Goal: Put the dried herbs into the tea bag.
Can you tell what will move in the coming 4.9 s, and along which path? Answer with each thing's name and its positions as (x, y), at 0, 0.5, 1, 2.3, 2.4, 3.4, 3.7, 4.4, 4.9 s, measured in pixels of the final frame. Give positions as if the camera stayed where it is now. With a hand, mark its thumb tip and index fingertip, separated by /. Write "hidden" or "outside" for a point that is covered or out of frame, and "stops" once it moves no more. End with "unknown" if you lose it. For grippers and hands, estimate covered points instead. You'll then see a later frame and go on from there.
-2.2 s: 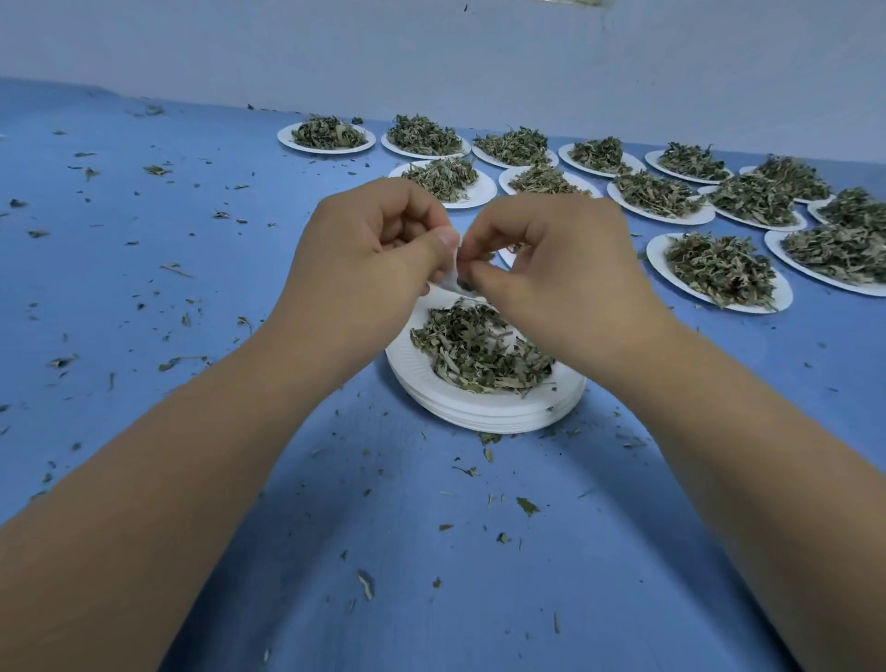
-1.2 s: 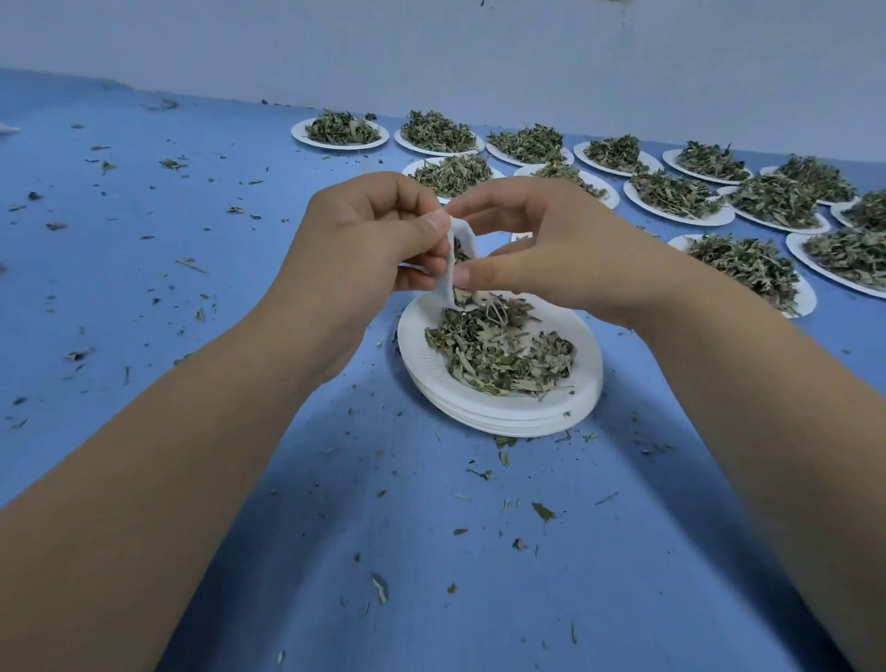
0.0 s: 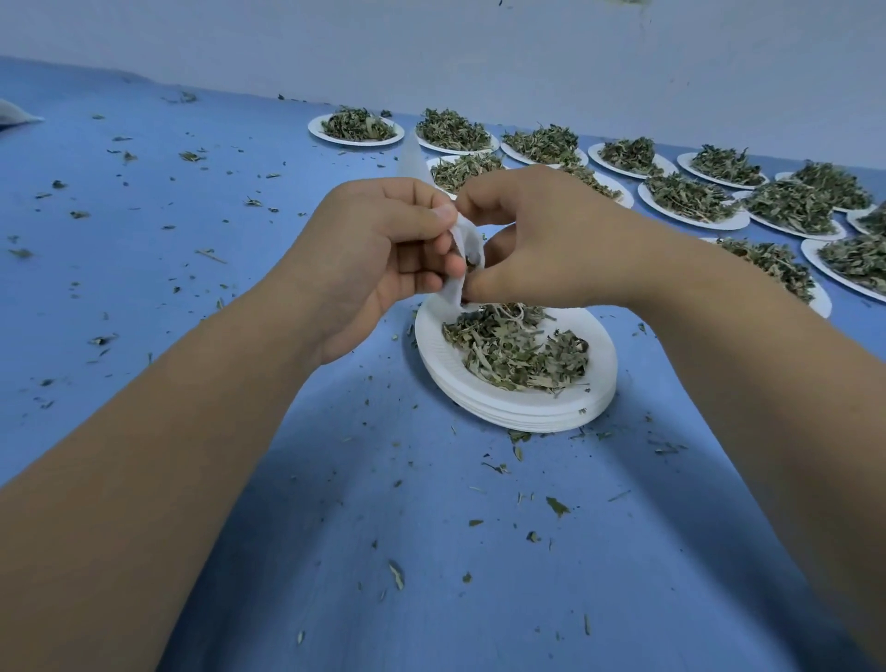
white fabric tea bag: (460, 256) (470, 202) (470, 244) (451, 253) (451, 253) (450, 268) (461, 276) (428, 232) (417, 208)
left hand: (446, 220)/(447, 229) (466, 236)/(457, 274) (442, 230)/(433, 276) (439, 181)/(408, 242) (442, 175)/(403, 240) (446, 183)/(430, 251) (479, 192)/(459, 256) (421, 123)/(402, 201) (431, 257)/(420, 202)
right hand: (461, 289)/(463, 254) (473, 222)/(497, 214) (454, 240)/(467, 168) (455, 232)/(469, 244) (466, 231)/(468, 237) (442, 239)/(446, 219) (463, 252)/(453, 252) (473, 237)/(447, 245) (429, 216)/(436, 218)

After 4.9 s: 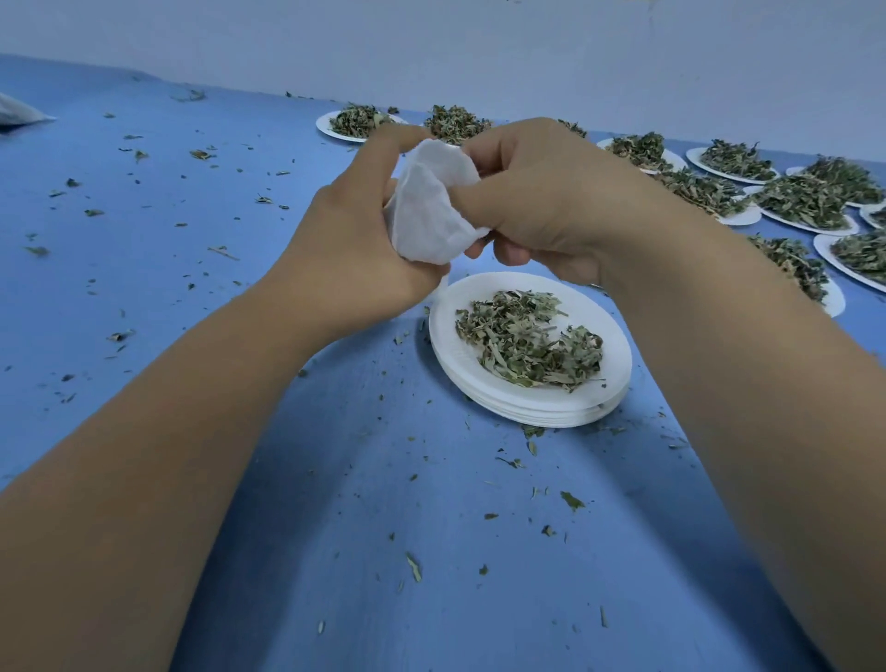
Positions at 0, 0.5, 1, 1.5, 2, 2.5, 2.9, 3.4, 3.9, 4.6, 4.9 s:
white fabric tea bag: (431, 204) (434, 217) (435, 257) (477, 249) (470, 254) (458, 262) (460, 264) (455, 265) (445, 263) (461, 269) (456, 274)
bunch of dried herbs: (526, 339) (504, 337) (519, 364) (577, 272) (513, 244) (513, 293) (503, 267) (492, 263) (480, 268) (527, 343) (527, 343)
left hand: (444, 253)/(433, 198) (396, 243)/(414, 199) (427, 282)/(414, 271) (439, 274)/(449, 233) (440, 279)/(446, 238) (423, 275)/(426, 243) (452, 279)/(433, 252) (446, 281)/(428, 264) (442, 275)/(416, 272) (460, 281)/(451, 267) (464, 271)/(451, 276)
right hand: (443, 212)/(449, 214) (480, 359)/(460, 310) (478, 371)/(476, 359) (550, 217)/(582, 279) (523, 155)/(499, 193) (480, 271)/(490, 252) (501, 265)/(490, 227) (481, 263)/(498, 261) (482, 257)/(453, 252) (475, 267)/(479, 267) (480, 277)/(465, 274)

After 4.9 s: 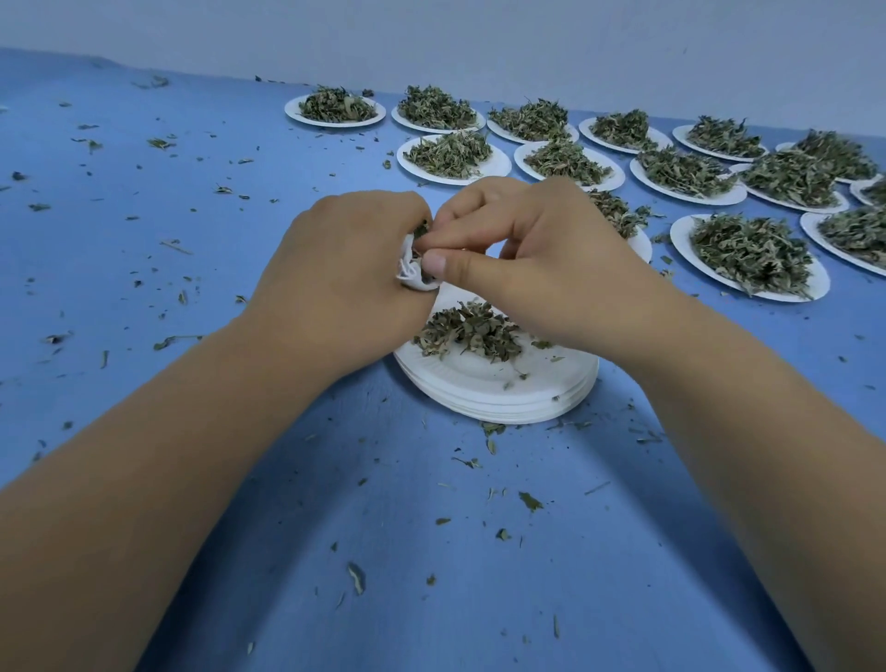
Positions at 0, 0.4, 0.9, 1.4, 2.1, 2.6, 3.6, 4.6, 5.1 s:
white fabric tea bag: (411, 263) (436, 281) (468, 218) (494, 242) (464, 222) (366, 187) (433, 251) (433, 243) (438, 241)
bunch of dried herbs: (471, 331) (471, 331) (471, 331) (471, 331) (471, 331) (471, 331) (473, 368) (516, 147) (461, 169)
left hand: (420, 260)/(405, 266) (460, 261)/(454, 250) (449, 209)/(428, 200) (477, 235)/(476, 244) (445, 208)/(448, 217) (413, 257)/(390, 110) (398, 278)/(393, 266) (398, 274)/(395, 255) (406, 276)/(393, 262)
right hand: (432, 266)/(415, 264) (438, 268)/(440, 253) (468, 228)/(481, 219) (480, 239)/(516, 248) (465, 227)/(484, 216) (373, 197)/(374, 186) (433, 364)/(450, 362) (509, 103)/(518, 127) (472, 142)/(447, 150)

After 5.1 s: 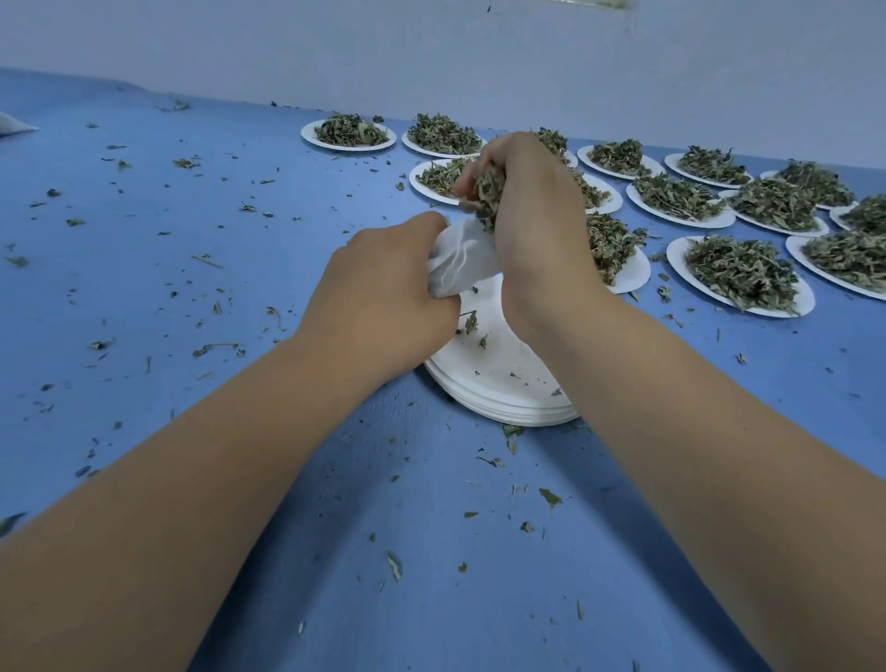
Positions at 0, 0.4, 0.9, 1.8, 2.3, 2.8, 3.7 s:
white fabric tea bag: (461, 258) (453, 251) (455, 258) (448, 263) (460, 277) (460, 276) (451, 264)
bunch of dried herbs: (486, 194) (489, 234) (491, 326) (503, 362) (534, 373) (577, 351) (512, 253)
right hand: (495, 170)/(472, 177) (497, 221)/(464, 200) (503, 268)/(492, 248) (472, 370)/(471, 356) (497, 363)/(497, 351) (513, 317)/(579, 370) (505, 245)/(500, 245)

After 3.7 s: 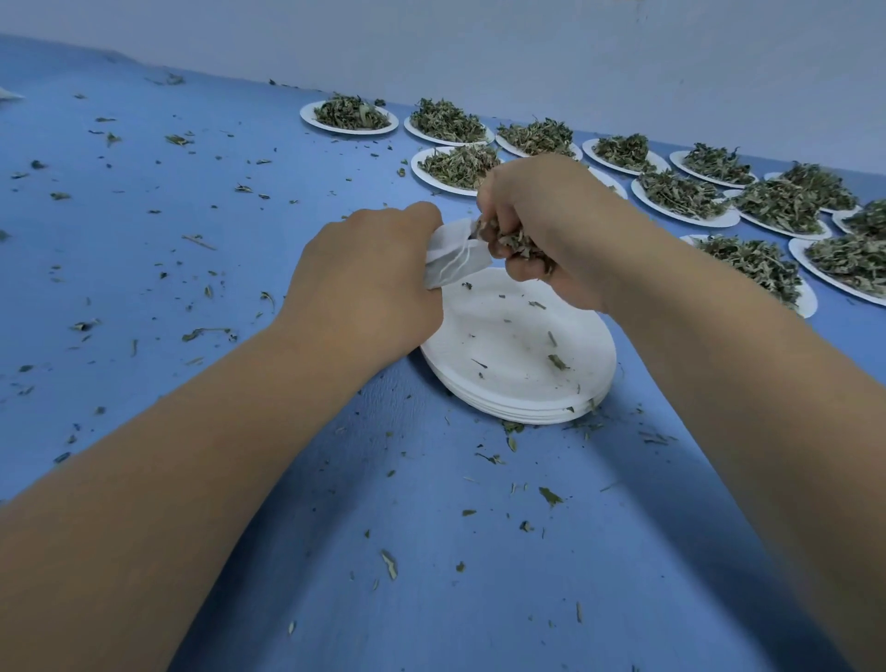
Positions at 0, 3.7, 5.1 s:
white fabric tea bag: (454, 254) (387, 182) (436, 199)
bunch of dried herbs: (518, 244) (371, 130) hidden
left hand: (419, 273)/(415, 254) (442, 185)/(401, 172) (456, 226)/(441, 195)
right hand: (511, 235)/(506, 235) (371, 149)/(361, 121) (536, 344)/(490, 312)

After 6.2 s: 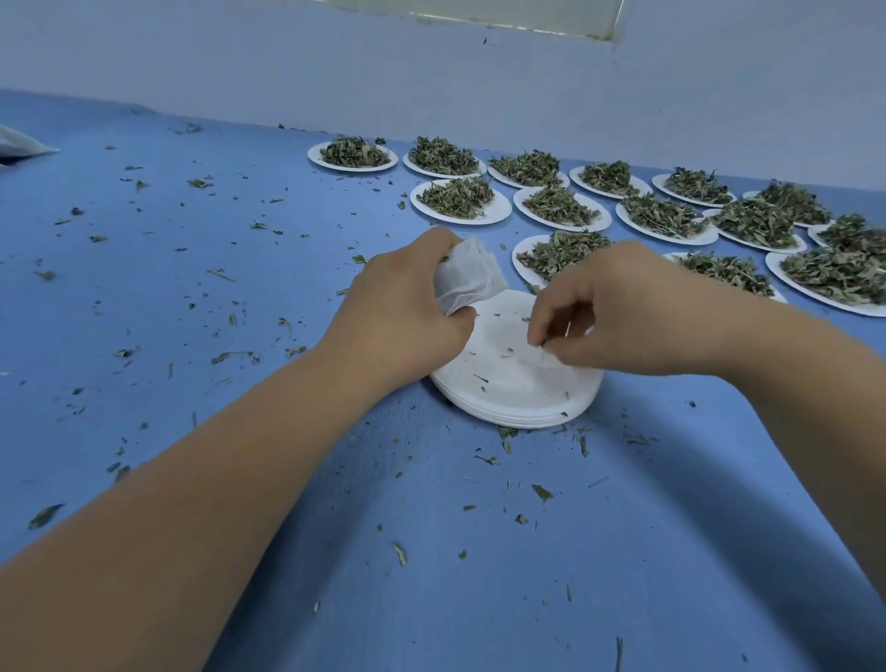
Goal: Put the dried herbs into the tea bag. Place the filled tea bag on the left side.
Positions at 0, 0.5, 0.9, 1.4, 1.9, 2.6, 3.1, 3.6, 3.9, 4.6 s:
white fabric tea bag: (467, 274) (447, 269) (452, 265) (314, 204) outside outside outside hidden hidden hidden
left hand: (471, 303)/(463, 262) (469, 291)/(453, 276) (482, 286)/(479, 261) (364, 156)/(351, 154) outside outside outside/(10, 134) (374, 180)/(388, 206) (472, 243)/(479, 248) (477, 221)/(489, 227)
right hand: (556, 345)/(533, 349) (484, 271)/(466, 267) (532, 304)/(423, 287) (342, 288)/(347, 196) outside outside outside (458, 173)/(459, 161) (573, 212)/(582, 215) (626, 210)/(618, 231)

